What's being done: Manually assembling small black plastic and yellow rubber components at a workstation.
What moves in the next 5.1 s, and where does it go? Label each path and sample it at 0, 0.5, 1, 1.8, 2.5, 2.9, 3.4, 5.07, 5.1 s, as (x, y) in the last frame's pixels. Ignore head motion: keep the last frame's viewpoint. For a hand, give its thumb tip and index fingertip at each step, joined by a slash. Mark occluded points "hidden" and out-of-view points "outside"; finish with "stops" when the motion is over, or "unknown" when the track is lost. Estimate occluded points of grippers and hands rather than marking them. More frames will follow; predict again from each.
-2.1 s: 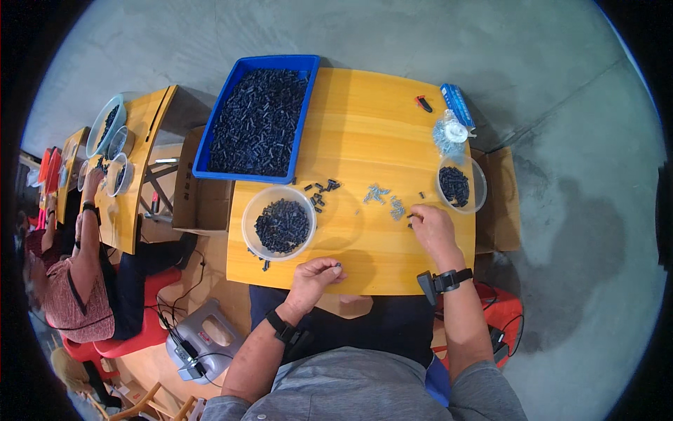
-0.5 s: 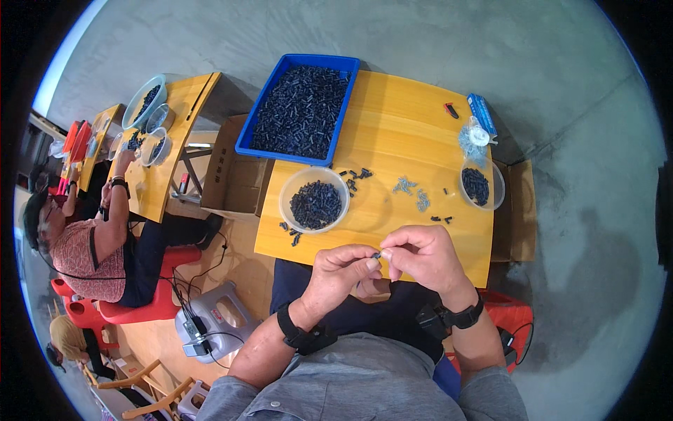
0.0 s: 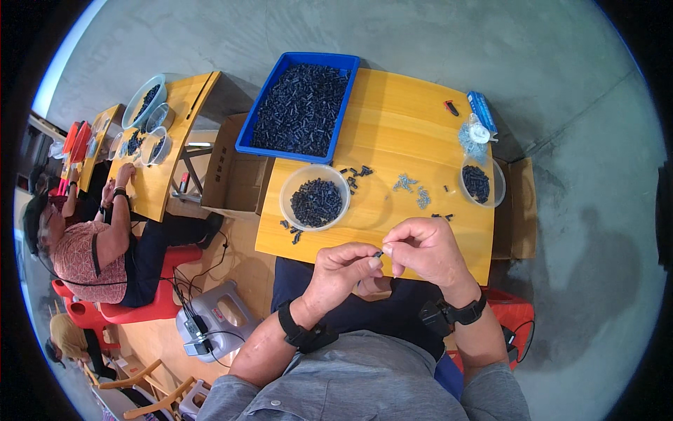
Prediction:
black plastic housing: (377, 255) (376, 253) (376, 250) (380, 245) (380, 242) (379, 240) (383, 247) (459, 197) (462, 193)
left hand: (374, 261)/(378, 256) (375, 259)/(380, 253) (375, 255)/(381, 250) (378, 254)/(383, 251) (381, 249)/(387, 249) (377, 247)/(382, 244) (381, 255)/(386, 258) (358, 256)/(358, 251) (357, 255)/(358, 251)
right hand: (388, 246)/(387, 249) (385, 244)/(385, 247) (381, 243)/(380, 245) (384, 235)/(384, 242) (382, 239)/(384, 244) (392, 222)/(386, 247) (390, 226)/(389, 271) (471, 187)/(452, 212) (473, 184)/(455, 208)

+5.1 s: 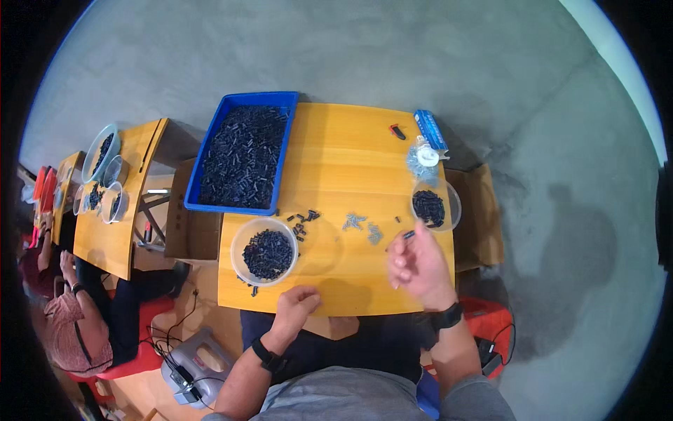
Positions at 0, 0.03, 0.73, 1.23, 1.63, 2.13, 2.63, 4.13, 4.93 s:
black plastic housing: hidden hidden hidden (305, 230) (314, 230) (329, 268) (316, 284) (329, 291) (329, 298)
small metal spring: hidden hidden hidden hidden hidden hidden hidden (343, 264) (330, 298)
left hand: (318, 298)/(319, 293) (317, 297)/(318, 293) (315, 289)/(316, 286) (317, 289)/(319, 287) (318, 290)/(320, 288) (316, 284)/(319, 274) (317, 289)/(323, 288) (326, 298)/(330, 291) (328, 304)/(332, 301)
right hand: (421, 221)/(403, 251) (424, 218)/(405, 246) (345, 229)/(346, 228) (310, 232)/(315, 232) (317, 234)/(321, 232) (332, 275)/(332, 272) (324, 295)/(325, 291) (347, 264)/(343, 264) (337, 297)/(330, 298)

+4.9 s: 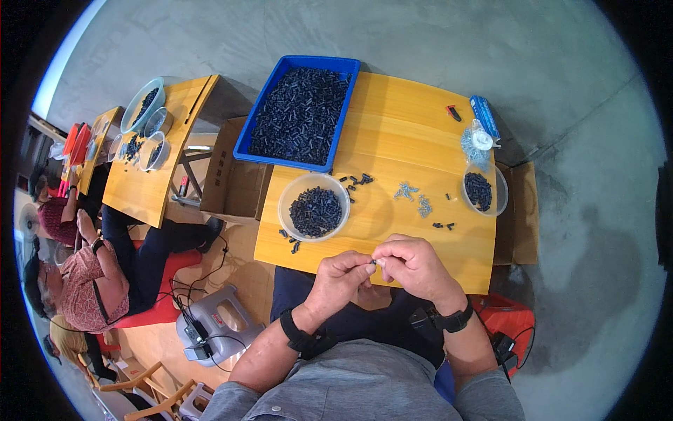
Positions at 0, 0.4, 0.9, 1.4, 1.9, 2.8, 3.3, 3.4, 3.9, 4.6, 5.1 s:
black plastic housing: (373, 262) (374, 265) (376, 261) (375, 261) (381, 261) (378, 269) (360, 271) (360, 271) (362, 272) (378, 274) (378, 280)
small black pin with yellow tip: (451, 224) (451, 224) (451, 224) (451, 224) (451, 224) (451, 224) (445, 225) (443, 225) (438, 226) (402, 250) (382, 279)
left hand: (371, 268)/(376, 266) (373, 270)/(376, 269) (375, 267)/(378, 265) (375, 265)/(378, 265) (379, 265)/(384, 265) (375, 275)/(380, 274) (358, 276)/(363, 274) (357, 277)/(361, 274) (358, 277)/(361, 273) (373, 280)/(379, 276) (374, 285)/(379, 284)
right hand: (384, 261)/(377, 261) (383, 262)/(378, 260) (388, 257)/(382, 259) (384, 255)/(378, 255) (392, 261)/(389, 258) (400, 260)/(398, 262) (450, 226)/(449, 222) (448, 227)/(447, 224) (440, 228)/(441, 228) (408, 250)/(404, 250) (389, 273)/(386, 277)

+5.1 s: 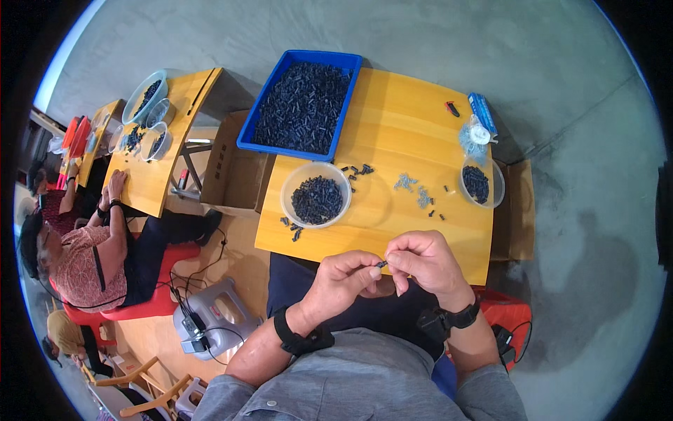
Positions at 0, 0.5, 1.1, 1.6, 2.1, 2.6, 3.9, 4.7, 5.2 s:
black plastic housing: (380, 265) (380, 268) hidden hidden (384, 252) (384, 256) hidden hidden hidden
left hand: (376, 270)/(381, 268) (376, 273)/(382, 271) (378, 273)/(383, 278) (379, 266)/(382, 271) (378, 258)/(384, 258) (379, 264)/(387, 260) (382, 273)/(394, 253) (357, 253)/(360, 250) (359, 261)/(360, 254)
right hand: (391, 256)/(388, 261) (388, 257)/(385, 264) (385, 270)/(381, 265) (387, 263)/(379, 260) (405, 229)/(397, 248) (394, 234)/(379, 273) (400, 234)/(396, 262) (448, 205)/(447, 203) (435, 217)/(434, 217)

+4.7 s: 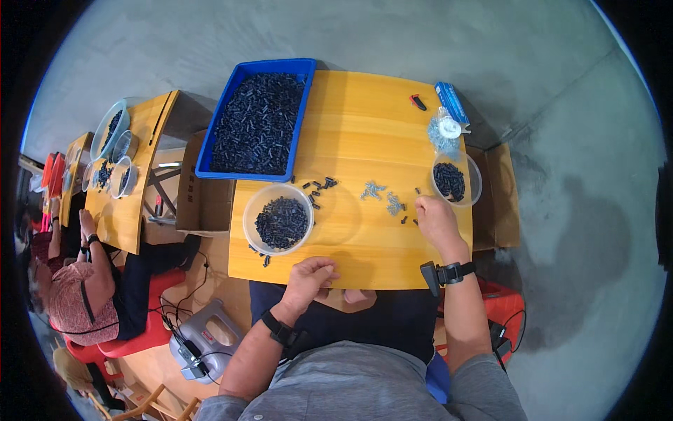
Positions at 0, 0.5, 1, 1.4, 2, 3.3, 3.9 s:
small black plastic piece: (404, 220) (401, 222) (349, 236) (307, 246) stops
black plastic housing: hidden hidden hidden hidden (324, 188) (333, 250) (337, 268)
left hand: (331, 270)/(334, 266) (334, 276)/(335, 269) (335, 294)/(338, 288) (325, 287)/(328, 280) (324, 284)/(328, 278) (332, 255)/(338, 250) (336, 272)/(340, 270)
right hand: (421, 207)/(420, 206) (408, 223)/(407, 222) (345, 245)/(345, 245) (361, 219)/(364, 219) (330, 196)/(328, 193) (339, 257)/(337, 253) (389, 203)/(388, 200)

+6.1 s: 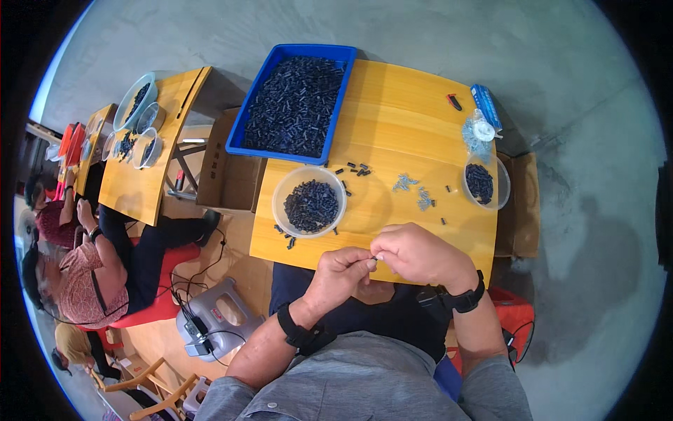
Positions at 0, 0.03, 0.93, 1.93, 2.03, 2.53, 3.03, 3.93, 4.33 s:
black plastic housing: (374, 258) (374, 258) (377, 260) (378, 276) (378, 278) (374, 266) stops
small black pin with yellow tip: (443, 221) (443, 221) (443, 221) (443, 221) (443, 221) (442, 218) (410, 244) (382, 271) (380, 271)
left hand: (371, 263)/(377, 261) (371, 263)/(377, 261) (373, 265)/(381, 263) (374, 281)/(381, 281) (375, 280)/(382, 279) (370, 273)/(376, 266) (374, 273)/(380, 269) stops
right hand: (384, 253)/(381, 254) (382, 252)/(380, 254) (388, 265)/(388, 261) (384, 282)/(382, 279) (393, 278)/(390, 276) (443, 220)/(446, 218) (417, 242)/(414, 245) (385, 259)/(382, 266) (382, 259)/(381, 268)

